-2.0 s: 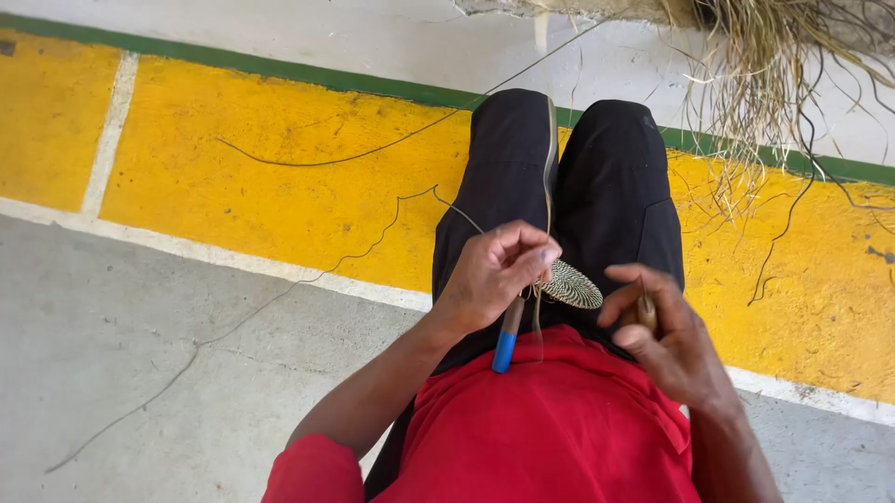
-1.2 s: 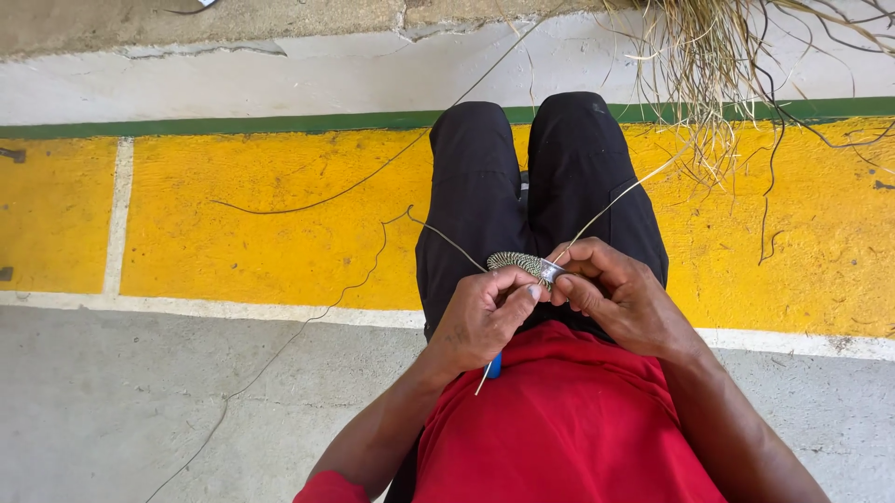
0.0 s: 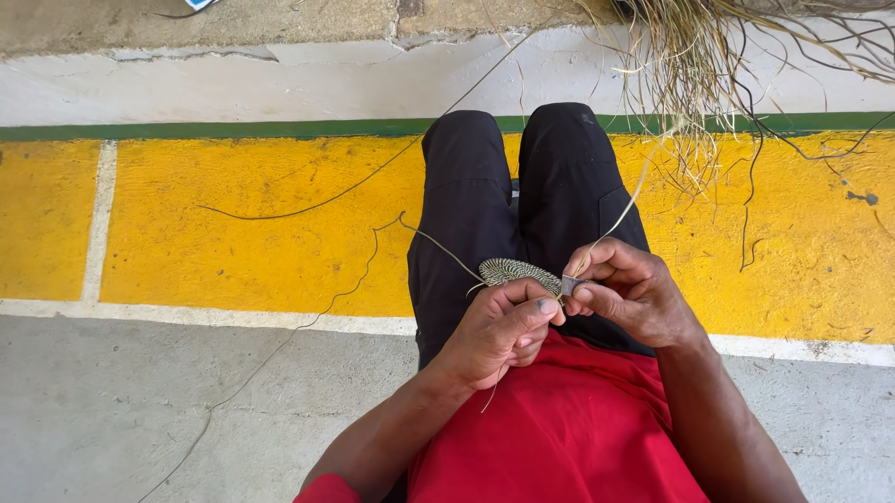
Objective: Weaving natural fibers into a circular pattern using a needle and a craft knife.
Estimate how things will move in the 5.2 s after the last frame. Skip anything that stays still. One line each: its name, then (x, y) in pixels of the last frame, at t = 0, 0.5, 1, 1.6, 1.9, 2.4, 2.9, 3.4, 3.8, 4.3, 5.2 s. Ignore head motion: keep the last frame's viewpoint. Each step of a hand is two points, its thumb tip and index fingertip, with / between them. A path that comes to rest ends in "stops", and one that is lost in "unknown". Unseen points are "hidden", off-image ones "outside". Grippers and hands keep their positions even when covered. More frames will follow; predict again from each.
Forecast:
craft knife: (572, 286) (582, 293) (601, 297) (658, 258) (633, 268) (566, 304) (614, 319) (581, 280) (559, 253) (562, 253) (578, 273)
pale fiber strand: (601, 240) (610, 251) (624, 271) (592, 253) (604, 249) (489, 174) (533, 315) (527, 263) (539, 268) (547, 274) (505, 345)
left hand: (547, 303)/(553, 320) (547, 314)/(552, 334) (557, 325)/(562, 344) (534, 315)/(539, 331) (554, 306)/(551, 317) (489, 224)/(499, 217) (495, 237)/(528, 295) (519, 272)/(527, 283) (541, 276)/(541, 278) (544, 289)/(537, 288) (543, 295)/(546, 320)
right hand: (581, 291)/(573, 274) (600, 299)/(595, 267) (610, 307)/(601, 287) (667, 261)/(662, 247) (591, 273)/(591, 268) (526, 314)/(523, 283) (574, 338)/(582, 340) (616, 232)/(598, 221) (570, 266)/(555, 237) (571, 261)/(571, 244) (587, 279)/(585, 260)

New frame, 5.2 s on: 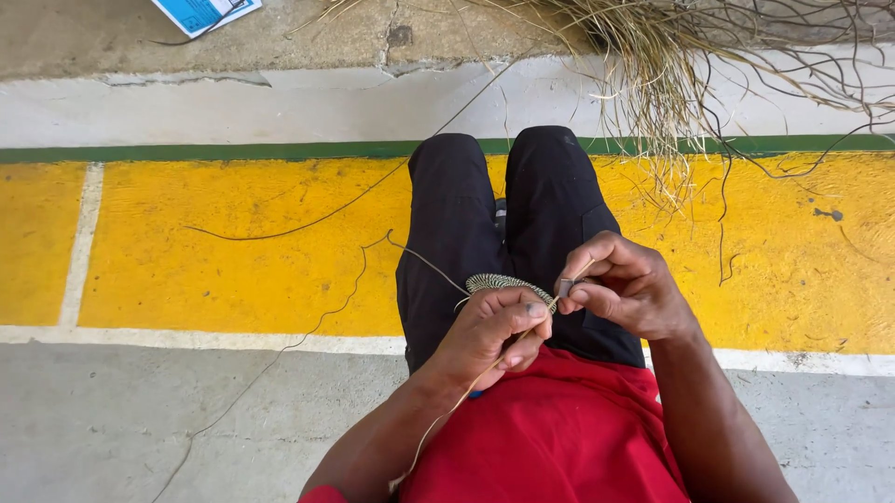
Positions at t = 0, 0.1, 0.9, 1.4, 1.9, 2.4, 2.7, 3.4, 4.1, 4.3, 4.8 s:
round woven fiber disc: (506, 284) (506, 284) (506, 284) (506, 284) (506, 284) (506, 284) (483, 311) (508, 287) (509, 300) (506, 300) (516, 292)
blue-handled needle awl: (466, 377) (466, 377) (466, 377) (466, 377) (466, 377) (466, 377) (466, 377) (545, 334) (538, 337) stops
craft knife: (568, 288) (575, 283) (549, 280) (495, 105) hidden hidden hidden hidden hidden hidden hidden
pale fiber strand: (501, 359) (501, 362) (468, 391) (490, 278) (469, 253) (477, 223) (503, 227) (563, 237) (569, 317) (618, 392) (593, 350)
left hand: (537, 308)/(540, 333) (540, 310)/(541, 333) (528, 299)/(527, 307) (485, 289)/(489, 299) (454, 265)/(458, 264) (427, 258)/(432, 244) (461, 318)/(472, 304) (509, 287)/(507, 280) (514, 286)/(514, 277) (513, 286)/(511, 281) (523, 296)/(523, 286)
right hand: (577, 293)/(574, 275) (586, 291)/(586, 270) (556, 288)/(551, 280) (499, 119)/(501, 106) unknown

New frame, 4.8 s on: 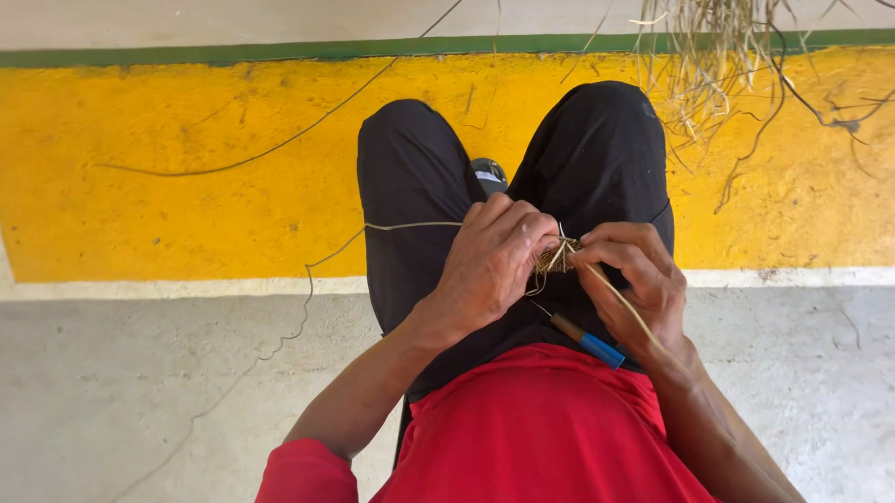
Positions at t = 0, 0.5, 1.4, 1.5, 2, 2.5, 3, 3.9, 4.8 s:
round woven fiber disc: (554, 256) (554, 260) (536, 258) (534, 255) (537, 258) (530, 269) (531, 259) (534, 263) (531, 253)
pale fiber strand: (632, 313) (604, 387) (613, 389) (598, 390) (565, 290) (542, 257) (545, 287) (567, 186) (608, 179)
left hand: (551, 245)/(552, 234) (572, 275)/(541, 259) (524, 247)/(530, 237) (528, 250)/(534, 238) (532, 245)/(536, 238) (528, 251)/(535, 244) (534, 239)/(533, 234) (535, 246)/(535, 243) (544, 247)/(539, 228)
right hand: (574, 259)/(582, 253) (585, 285)/(595, 274) (559, 228)/(548, 226) (547, 239)/(540, 238) (562, 161)/(561, 163) (624, 136)/(604, 166) (545, 203)/(537, 211) (609, 105)/(593, 121) (570, 246)/(578, 242)

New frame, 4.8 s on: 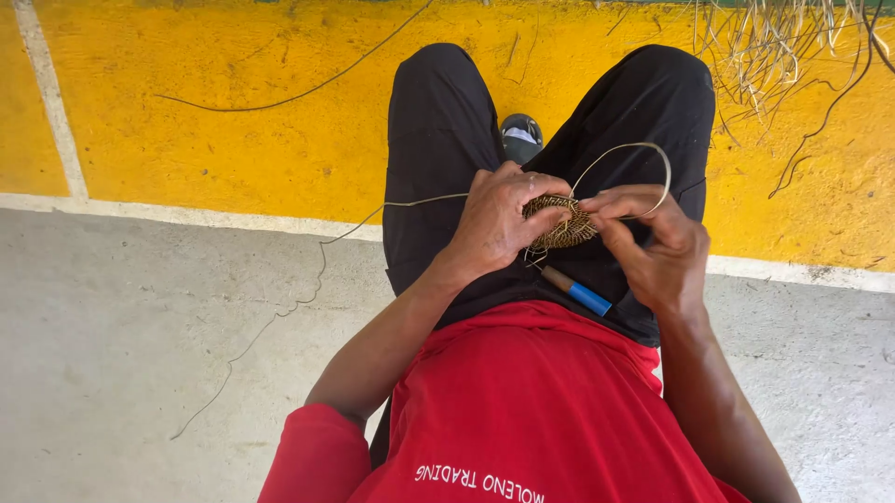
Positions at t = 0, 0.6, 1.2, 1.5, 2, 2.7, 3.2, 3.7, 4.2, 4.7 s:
round woven fiber disc: (557, 222) (557, 226) (544, 242) (558, 249) (566, 255) (552, 254) (559, 260) (556, 229) stops
pale fiber strand: (643, 144) (641, 161) (622, 201) (605, 301) (608, 300) (567, 210) (611, 185) (677, 202) (638, 163) (631, 153)
left hand: (570, 217)/(566, 196) (569, 222)/(570, 197) (549, 224)/(553, 213) (554, 235)/(552, 228) (555, 239)/(558, 239) (553, 227)/(555, 225) (553, 231)/(563, 229) (556, 201)/(571, 202) (539, 204)/(572, 192) (540, 200)/(571, 190)
right hand: (597, 216)/(605, 211) (588, 215)/(593, 215) (568, 245)/(570, 236) (572, 231)/(566, 222) (625, 127)/(624, 133) (612, 150)/(603, 138) (664, 83)/(642, 107) (789, 266)/(782, 234) (577, 231)/(588, 231) (580, 217)/(586, 214)

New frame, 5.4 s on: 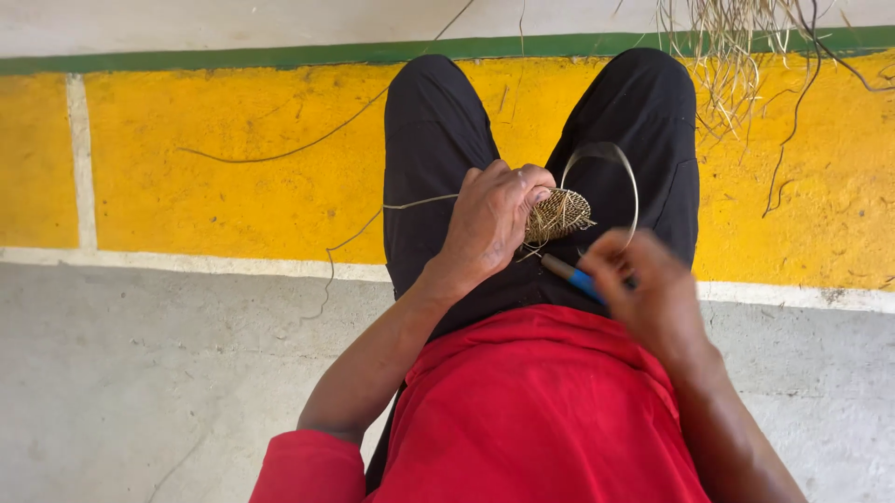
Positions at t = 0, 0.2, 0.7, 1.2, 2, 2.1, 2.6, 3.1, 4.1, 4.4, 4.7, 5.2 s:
round woven fiber disc: (555, 217) (562, 225) (568, 218) (568, 217) (568, 216) (569, 216) (569, 218) (566, 209) (572, 210) (566, 214) (570, 208) (573, 203)
blue-handled needle awl: (573, 275) (576, 302) (610, 265) (605, 265) (598, 259) (601, 261) (595, 260) (591, 256) (593, 253) (587, 253) (577, 245) (579, 235)
pale fiber strand: (615, 149) (591, 144) (561, 142) (564, 157) (566, 161) (574, 174) (557, 161) (539, 135) (560, 166) (555, 154) (554, 157) (574, 128)
left hand: (539, 196)/(551, 189) (549, 206)/(552, 198) (566, 218)/(558, 201) (566, 220)/(557, 208) (562, 218)/(554, 209) (563, 225)/(556, 213) (566, 228)/(555, 213) (562, 215)/(544, 203) (558, 229)/(548, 218) (556, 223)/(554, 192) (554, 223)/(558, 201) (544, 205)/(539, 188)
right hand: (593, 261)/(599, 246) (572, 309)/(566, 271) (591, 268)/(597, 231) (586, 269)/(593, 233) (579, 261)/(578, 220) (579, 263)/(579, 226) (578, 270)/(578, 233) (578, 261)/(575, 220) (577, 259)/(568, 228) (574, 264)/(568, 221) (568, 249)/(564, 218) (569, 240)/(568, 208)

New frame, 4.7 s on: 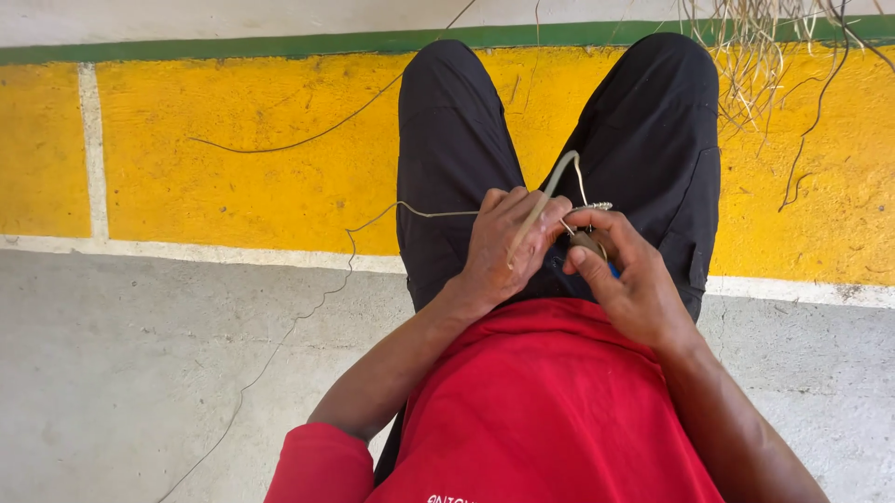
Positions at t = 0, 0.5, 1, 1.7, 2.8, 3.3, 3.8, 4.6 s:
round woven fiber disc: (582, 210) (585, 205) (588, 210) (589, 210) (589, 216) (553, 166) (562, 201) (561, 235)
blue-handled needle awl: (589, 247) (591, 238) (591, 245) (608, 262) (610, 260) (619, 312) stops
pale fiber strand: (566, 158) (588, 129) (579, 142) (592, 143) (591, 172) (553, 47) (593, 107) (545, 206)
left hand: (566, 225)/(570, 203) (556, 207)/(551, 189) (560, 218)/(555, 206) (566, 219)/(565, 202) (558, 235)/(566, 214) (536, 136)/(523, 131) (547, 186)/(539, 170) (563, 249)/(537, 244)
right hand: (579, 251)/(576, 220) (581, 243)/(580, 209) (582, 253)/(574, 220) (582, 263)/(582, 222) (584, 264)/(573, 229) (613, 318)/(612, 294) (613, 198)/(614, 178) (599, 257)/(604, 240)

